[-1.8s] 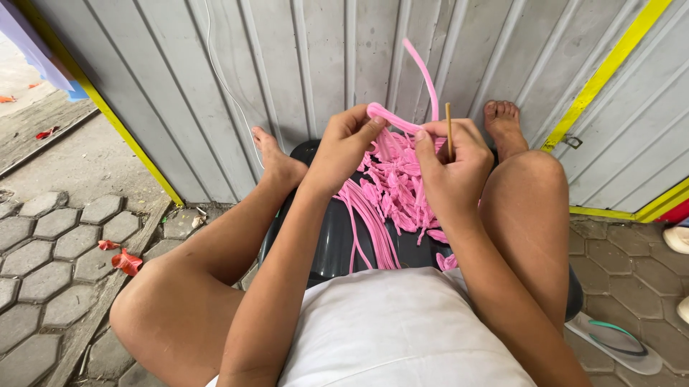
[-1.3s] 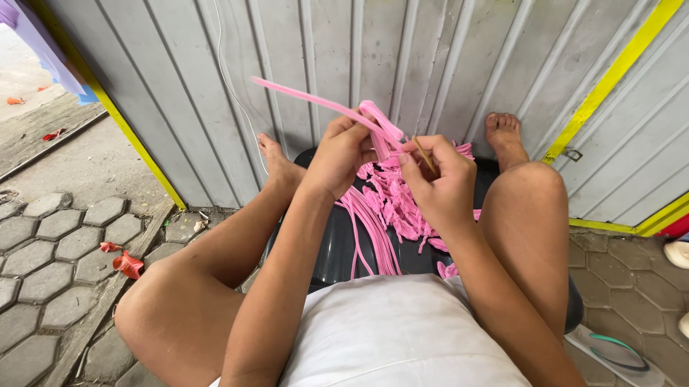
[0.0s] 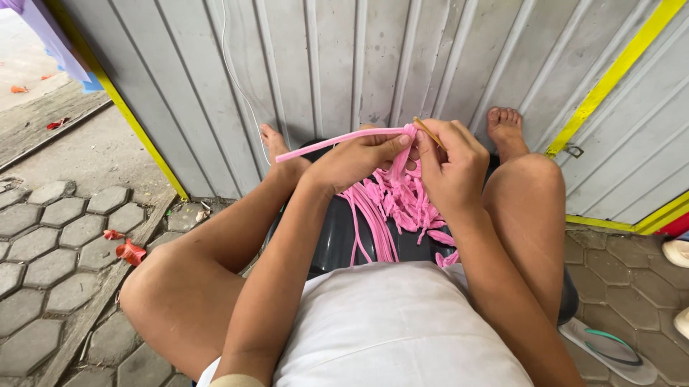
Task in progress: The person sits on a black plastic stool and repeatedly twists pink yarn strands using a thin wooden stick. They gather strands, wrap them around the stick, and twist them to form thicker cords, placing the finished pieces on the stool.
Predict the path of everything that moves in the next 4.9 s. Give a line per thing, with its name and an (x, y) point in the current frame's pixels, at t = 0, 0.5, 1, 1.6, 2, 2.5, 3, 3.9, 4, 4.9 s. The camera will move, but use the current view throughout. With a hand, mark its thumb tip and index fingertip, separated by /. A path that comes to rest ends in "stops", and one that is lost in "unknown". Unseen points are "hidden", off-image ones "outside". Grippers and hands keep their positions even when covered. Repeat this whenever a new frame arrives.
thin wooden stick: (432, 137) (438, 131) (444, 138) (495, 135) (494, 134) (493, 127) (555, 147) hidden hidden hidden
pink pipe cleaner strand bunch: (401, 135) (402, 126) (366, 129) (434, 121) (437, 128) (436, 133) (458, 130) (458, 104) (482, 113) (439, 157)
left hand: (413, 140)/(421, 154) (414, 130)/(419, 129) (324, 112)/(342, 121) (397, 153)/(394, 165) (394, 159)/(381, 170) (409, 149)/(391, 167) (426, 169)/(409, 142) (404, 122)/(405, 127) (422, 127)/(423, 133) (405, 167)/(400, 171)
right hand: (423, 127)/(415, 126) (412, 142)/(411, 125) (413, 142)/(398, 132) (461, 112)/(463, 103) (454, 120)/(460, 99) (458, 118)/(458, 111) (529, 109)/(524, 119) (542, 115)/(559, 107) (468, 136)/(477, 116) (413, 161)/(415, 177)

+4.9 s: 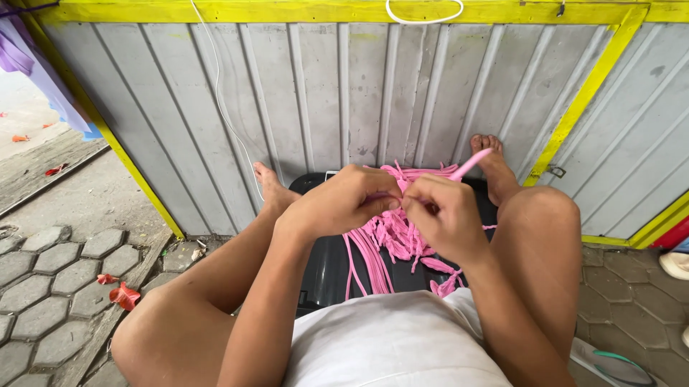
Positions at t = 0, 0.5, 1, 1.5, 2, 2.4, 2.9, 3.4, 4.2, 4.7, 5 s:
thin wooden stick: hidden (425, 196) (410, 214) (425, 169) (416, 183) (395, 199) (418, 194) (422, 188) (418, 192) (433, 194) (443, 195)
pink pipe cleaner strand bunch: (425, 190) (421, 179) (423, 190) (423, 178) (413, 190) (409, 194) (417, 191) (405, 188) (397, 175) (396, 158) (407, 162)
left hand: (395, 201)/(390, 205) (390, 182)/(385, 192) (384, 200)/(375, 206) (399, 185)/(395, 182) (396, 200)/(395, 196) (392, 210)/(399, 218) (404, 195)/(401, 191) (388, 188)/(394, 188) (387, 189)/(386, 188) (403, 174)/(402, 170) (413, 175)/(414, 167)
right hand: (402, 195)/(405, 210) (402, 187)/(396, 185) (390, 199)/(390, 200) (413, 185)/(408, 190) (400, 196)/(397, 196) (396, 209)/(393, 206) (411, 194)/(413, 194) (406, 191)/(403, 191) (404, 186)/(403, 179) (402, 182)/(402, 185) (404, 180)/(403, 178)

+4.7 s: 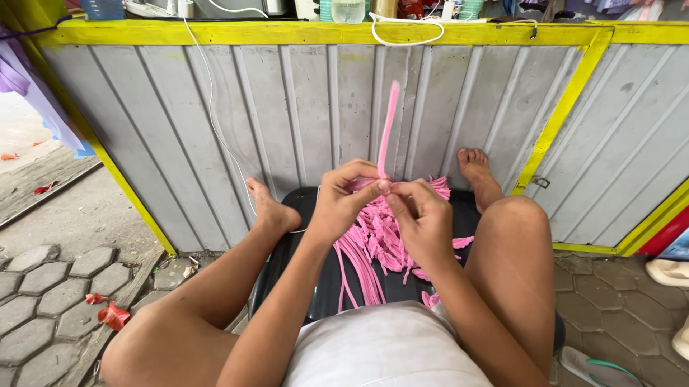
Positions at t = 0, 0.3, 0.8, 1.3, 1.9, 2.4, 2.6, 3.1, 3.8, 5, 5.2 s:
thin wooden stick: (419, 204) (428, 205) (425, 207) (448, 193) (436, 182) (447, 225) (445, 222) (439, 217) (414, 200) (439, 169) (458, 175)
pink pipe cleaner strand bunch: (383, 170) (394, 173) (383, 183) (403, 187) (396, 186) (393, 193) (392, 194) (390, 197) (383, 197) (395, 183) (402, 186)
left hand: (390, 185)/(389, 182) (399, 186)/(400, 178) (385, 181)/(384, 183) (403, 191)/(401, 200) (388, 196)/(397, 188) (391, 197)/(399, 185) (387, 203)/(386, 198) (376, 210)/(381, 210) (373, 204)/(379, 204) (392, 182)/(391, 184) (398, 185)/(395, 190)
right hand: (390, 193)/(389, 195) (391, 191)/(390, 189) (390, 198)/(391, 187) (415, 181)/(409, 180) (434, 164)/(411, 176) (401, 203)/(390, 197) (397, 208)/(395, 193) (397, 205)/(398, 197) (416, 197)/(413, 198) (394, 195)/(399, 183) (403, 203)/(397, 201)

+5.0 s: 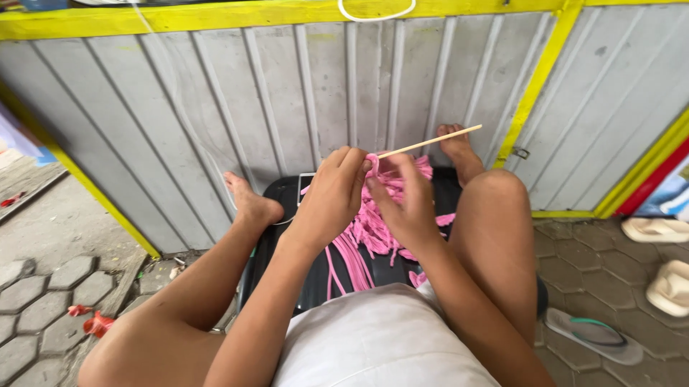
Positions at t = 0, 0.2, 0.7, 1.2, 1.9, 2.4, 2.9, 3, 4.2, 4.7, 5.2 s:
thin wooden stick: (415, 146) (433, 151) (380, 164) (344, 172) (353, 209) (359, 235) (337, 185) (352, 218) (349, 235) (353, 208) (343, 170)
pink pipe cleaner strand bunch: (370, 164) (377, 168) (358, 203) (320, 193) (327, 208) (332, 231) (314, 199) (320, 214) (318, 223) (323, 213) (328, 192)
left hand: (367, 165)/(366, 167) (371, 167)/(369, 173) (341, 226)/(344, 233) (310, 193)/(316, 197) (321, 211)/(322, 214) (324, 232)/(330, 234) (306, 194)/(311, 203) (315, 211)/(316, 221) (307, 222)/(312, 232) (314, 210)/(328, 213) (316, 199)/(327, 199)
right hand: (371, 178)/(374, 165) (380, 185)/(374, 184) (370, 203)/(369, 210) (329, 199)/(326, 193) (334, 209)/(339, 213) (339, 225)/(341, 224) (328, 211)/(326, 212) (330, 213)/(329, 212) (328, 211)/(330, 208) (330, 205)/(331, 201) (338, 189)/(336, 186)

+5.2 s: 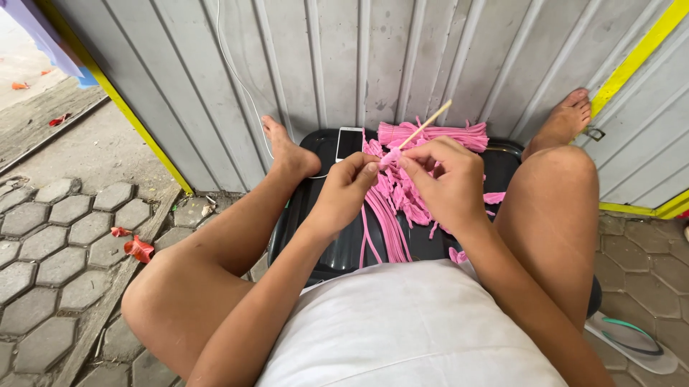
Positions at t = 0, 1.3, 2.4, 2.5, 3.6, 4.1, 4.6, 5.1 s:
thin wooden stick: (411, 137) (468, 129) (417, 156) (410, 166) (395, 166) (372, 163) (364, 155) (381, 163)
pink pipe cleaner strand bunch: (389, 160) (446, 147) (399, 176) (399, 178) (381, 167) (363, 166) (371, 174) (393, 179)
left hand: (373, 166)/(385, 168) (441, 156)/(447, 157) (396, 188)/(398, 181) (392, 191)/(396, 183) (373, 156)/(375, 160) (361, 154)/(360, 158) (374, 162)/(371, 160) (401, 176)/(395, 176)
right hand: (403, 158)/(402, 155) (456, 143)/(452, 141) (411, 163)/(406, 158) (413, 163)/(406, 159) (399, 170)/(402, 159) (407, 158)/(407, 149) (389, 179)/(382, 182) (397, 176)/(394, 170)

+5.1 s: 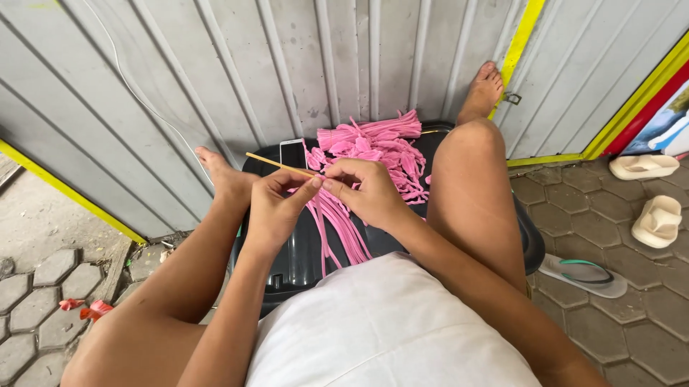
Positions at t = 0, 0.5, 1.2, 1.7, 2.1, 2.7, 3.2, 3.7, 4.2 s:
thin wooden stick: (304, 172) (308, 145) (267, 154) (275, 151) (307, 163) (288, 164) (289, 177) (315, 194) (298, 183)
pink pipe cleaner strand bunch: (319, 185) (305, 179) (283, 139) (293, 159) (320, 173) (304, 168) (301, 186) (327, 178) (310, 183)
left hand: (324, 181)/(319, 182) (279, 163)/(309, 157) (267, 160)/(281, 158) (267, 159)/(284, 168) (300, 172)/(313, 189) (310, 176)/(313, 170) (294, 182)/(291, 183) (311, 189)/(315, 193) (286, 179)/(296, 184)
right hand: (324, 181)/(319, 177) (329, 165)/(321, 172) (334, 161)/(336, 171) (315, 180)/(317, 197) (331, 153)/(320, 162) (336, 157)/(320, 167) (315, 194)/(308, 201) (331, 155)/(326, 160) (328, 182)/(317, 188)

